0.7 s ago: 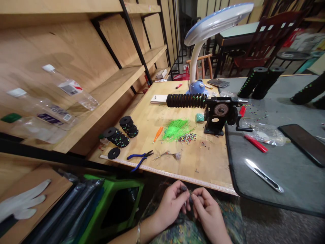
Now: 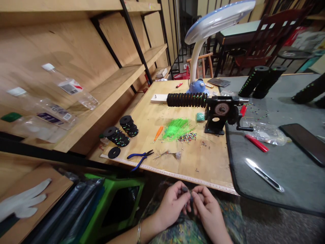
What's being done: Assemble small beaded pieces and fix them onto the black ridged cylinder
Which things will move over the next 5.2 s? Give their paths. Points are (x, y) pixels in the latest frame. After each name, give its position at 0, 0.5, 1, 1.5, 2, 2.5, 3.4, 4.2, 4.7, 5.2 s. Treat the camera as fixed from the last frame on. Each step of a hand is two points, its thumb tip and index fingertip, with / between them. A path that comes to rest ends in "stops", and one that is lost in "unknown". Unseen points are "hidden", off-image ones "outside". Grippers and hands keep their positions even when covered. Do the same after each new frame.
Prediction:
gray-headed threading needle: (187, 193) (187, 193) (182, 193) (179, 187) (174, 176) (182, 187) (177, 188) (137, 145) stops
left hand: (192, 191)/(188, 195) (193, 195)/(190, 198) (191, 197)/(189, 198) (188, 192)/(189, 190) (179, 176)/(179, 177) (193, 192)/(191, 190) (186, 189)/(186, 194) (134, 147)/(139, 144) (136, 148)/(139, 141) (161, 161)/(164, 151)
right hand: (192, 191)/(192, 196) (194, 187)/(193, 193) (196, 188)/(196, 195) (192, 195)/(192, 201) (195, 200)/(199, 206) (197, 196)/(198, 204) (188, 195)/(186, 199) unknown

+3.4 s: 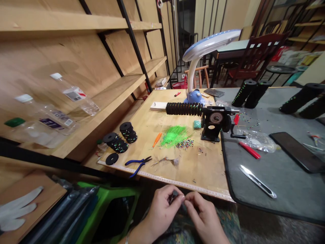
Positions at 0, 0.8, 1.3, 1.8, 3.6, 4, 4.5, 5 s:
gray-headed threading needle: (175, 195) (136, 151) stops
orange-headed threading needle: (159, 161) (159, 161) (159, 161) hidden hidden (159, 168) (171, 185) (183, 199)
left hand: (183, 196)/(183, 201) (133, 153)/(137, 150) (134, 154)/(138, 147) (160, 167)/(162, 157) (163, 163)/(165, 156) (159, 169)/(161, 169) (176, 186)/(173, 188) (189, 201)/(184, 205)

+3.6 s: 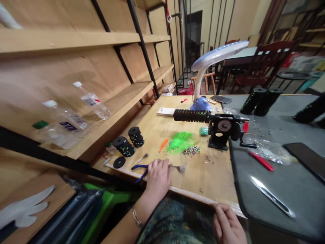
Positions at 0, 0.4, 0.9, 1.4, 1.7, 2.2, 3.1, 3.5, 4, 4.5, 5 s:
orange-headed threading needle: hidden (166, 175) (177, 193) (189, 210) (191, 211) (192, 210) (187, 204) (188, 204) (188, 203) (192, 210) (194, 212)
left hand: (169, 170)/(171, 163) (165, 175)/(167, 175) (182, 195)/(179, 197) (196, 213)/(191, 217) (197, 213)/(192, 217) (197, 210)/(192, 216) (194, 204)/(190, 212) (196, 205)/(191, 213) (196, 205)/(191, 213) (197, 212)/(195, 217) (199, 215)/(195, 220)
right hand: (217, 205)/(215, 208) (215, 205)/(212, 208) (205, 207)/(203, 213) (198, 208)/(197, 215) (198, 208)/(197, 215) (199, 208)/(198, 216) (198, 211)/(198, 221) (198, 210)/(198, 220) (198, 210)/(198, 221) (199, 209)/(197, 214) (204, 206)/(203, 212)

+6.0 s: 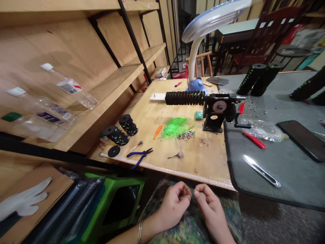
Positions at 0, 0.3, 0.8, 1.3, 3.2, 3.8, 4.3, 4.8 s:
gray-headed threading needle: (138, 145) (138, 145) (138, 145) (138, 145) (138, 145) (138, 141) (175, 183) (184, 192)
orange-headed threading needle: (184, 192) (180, 192) (174, 174) (175, 183) hidden (166, 144) stops
left hand: (189, 197)/(189, 199) (191, 194)/(192, 196) (179, 174)/(181, 178) (185, 188)/(187, 183) (170, 145)/(163, 133) (136, 145)/(140, 141) (181, 183)/(177, 184) (190, 190)/(186, 193)
right hand: (195, 190)/(195, 195) (192, 192)/(191, 196) (191, 202)/(194, 207) (196, 191)/(196, 199) unknown

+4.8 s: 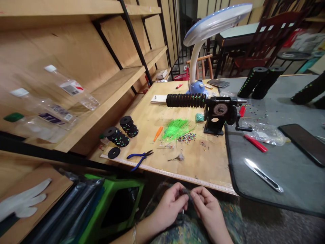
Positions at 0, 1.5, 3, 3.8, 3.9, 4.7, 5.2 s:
gray-headed threading needle: (184, 195) (182, 192) (185, 196) (182, 196) (179, 196) (173, 182) (176, 189)
left hand: (191, 194)/(186, 196) (188, 191)/(185, 195) (191, 199)/(190, 202) (190, 200)/(190, 202) (191, 200)/(191, 203) (181, 182)/(179, 183) (189, 193)/(188, 193)
right hand: (191, 191)/(191, 198) (191, 194)/(193, 203) (194, 190)/(194, 196) (194, 191)/(194, 197) (193, 192)/(193, 198) (192, 203)/(196, 209) (195, 197)/(196, 204)

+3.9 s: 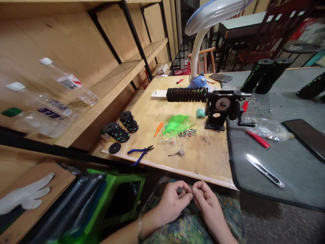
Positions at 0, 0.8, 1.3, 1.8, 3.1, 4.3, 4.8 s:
gray-headed threading needle: (180, 190) (174, 176) (177, 184) (174, 181) (158, 161) stops
left hand: (191, 194)/(191, 197) (181, 177)/(179, 178) (190, 188)/(188, 187) (188, 183)/(185, 188) (161, 159)/(161, 157) (157, 157)/(158, 155) (158, 158)/(160, 157)
right hand: (193, 187)/(193, 192) (193, 197)/(196, 202) (195, 191)/(196, 198) (203, 191)/(199, 182) (210, 181)/(211, 184) (215, 181)/(215, 184) (215, 180)/(214, 183)

